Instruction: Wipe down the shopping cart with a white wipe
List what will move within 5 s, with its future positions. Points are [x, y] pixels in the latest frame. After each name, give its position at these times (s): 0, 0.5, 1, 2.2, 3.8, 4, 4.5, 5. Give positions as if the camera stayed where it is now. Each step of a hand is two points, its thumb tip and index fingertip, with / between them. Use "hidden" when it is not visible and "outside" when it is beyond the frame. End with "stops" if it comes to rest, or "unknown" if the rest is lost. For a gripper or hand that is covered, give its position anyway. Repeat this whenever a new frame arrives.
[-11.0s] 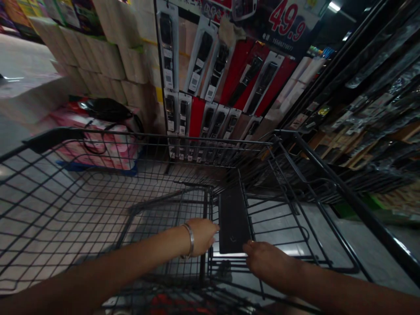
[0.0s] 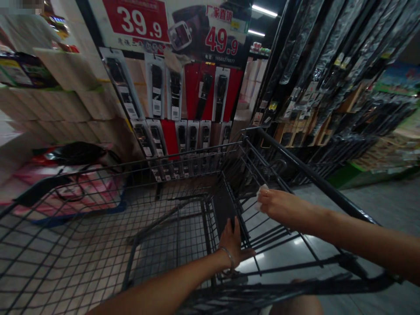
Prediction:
white wipe: [262, 192] [257, 219] hidden hidden hidden [262, 193] [282, 182] [262, 205]
black wire shopping cart: [184, 232] [186, 231] [187, 232] [190, 223] hidden [190, 227] [191, 225] [184, 226]
left hand: [255, 256]/[234, 219] [252, 256]/[234, 219] [252, 252]/[240, 220] [253, 237]/[236, 208] unknown
right hand: [264, 211]/[265, 215] [266, 236]/[259, 233] unknown

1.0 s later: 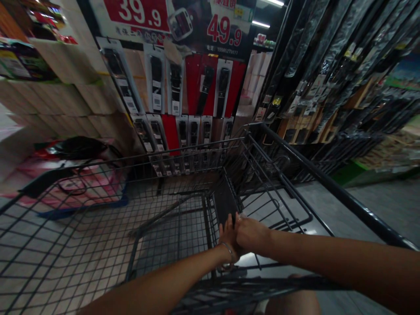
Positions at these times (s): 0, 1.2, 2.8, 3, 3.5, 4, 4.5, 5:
white wipe: hidden hidden hidden [264, 190] [284, 179] [263, 202] [265, 199] [346, 198]
black wire shopping cart: [187, 227] [190, 219] hidden [190, 224] [190, 222] [184, 222] [187, 220] [186, 217]
left hand: [252, 248]/[240, 216] [253, 234]/[236, 205] unknown

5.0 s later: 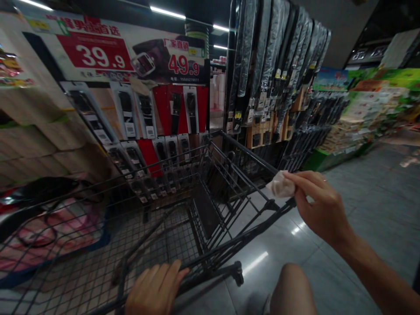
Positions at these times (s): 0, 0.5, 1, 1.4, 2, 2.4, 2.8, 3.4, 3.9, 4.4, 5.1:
white wipe: [280, 185] [284, 202] [250, 221] [285, 201] [241, 235] [252, 218] [236, 214] [223, 206] [227, 186] [213, 213] [205, 226]
black wire shopping cart: [167, 232] [178, 228] [189, 224] [193, 216] [202, 210] [202, 209] [193, 208] [183, 197] [180, 199] [177, 201] [176, 205]
right hand: [296, 186]/[279, 179] [288, 216]/[286, 204] [260, 238]/[251, 229] [288, 213]/[290, 201] [243, 238]/[240, 237] [253, 223]/[252, 220] [237, 216]/[236, 218] [221, 207]/[222, 210] [229, 190]/[228, 190] [212, 214]/[210, 214] [205, 224]/[206, 225]

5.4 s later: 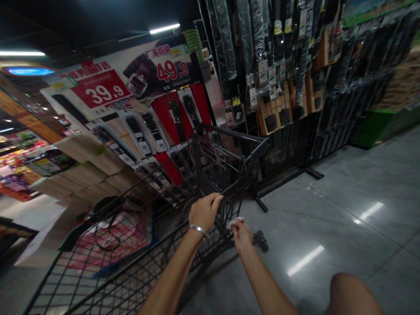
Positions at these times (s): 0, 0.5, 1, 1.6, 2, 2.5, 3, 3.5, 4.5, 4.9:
white wipe: [234, 222] [236, 206] [234, 217] [231, 226] [234, 212] [235, 217] [235, 217] [238, 225] [246, 211] [240, 233]
black wire shopping cart: [180, 214] [183, 212] [186, 211] [186, 210] [186, 207] [188, 206] [188, 207] [187, 209] [189, 210] [192, 208]
right hand: [236, 217]/[238, 221] [236, 207]/[237, 208] [235, 212]/[235, 213] [229, 224]/[229, 224] [235, 212]/[235, 211] [234, 217]/[234, 218] [234, 218]/[234, 219] [241, 221]/[243, 223] [247, 209]/[245, 206] [244, 232]/[241, 227]

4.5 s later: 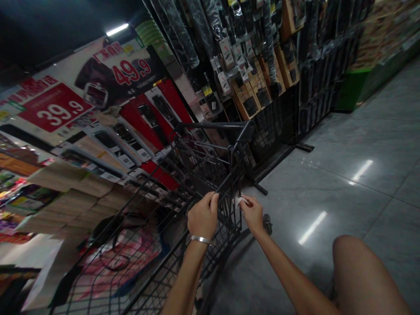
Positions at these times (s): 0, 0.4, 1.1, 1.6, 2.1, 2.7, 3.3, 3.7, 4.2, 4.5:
white wipe: [240, 201] [241, 223] [242, 219] [241, 193] [238, 218] [236, 230] [237, 219] [237, 227] [237, 229] [236, 222]
black wire shopping cart: [178, 217] [181, 214] [179, 215] [177, 228] [172, 227] [172, 225] [173, 229] stops
left hand: [215, 195]/[215, 195] [216, 196]/[215, 195] [217, 196]/[217, 197] [178, 245]/[184, 246] [173, 257]/[174, 260] [171, 257]/[174, 260] [172, 255]/[175, 260] stops
right hand: [241, 200]/[239, 197] [244, 221]/[241, 217] [242, 218]/[241, 214] [243, 194]/[245, 190] [236, 218]/[236, 214] [238, 232]/[235, 231] [236, 219]/[234, 218] [238, 227]/[236, 230] [240, 232]/[240, 232] [232, 222]/[236, 224]

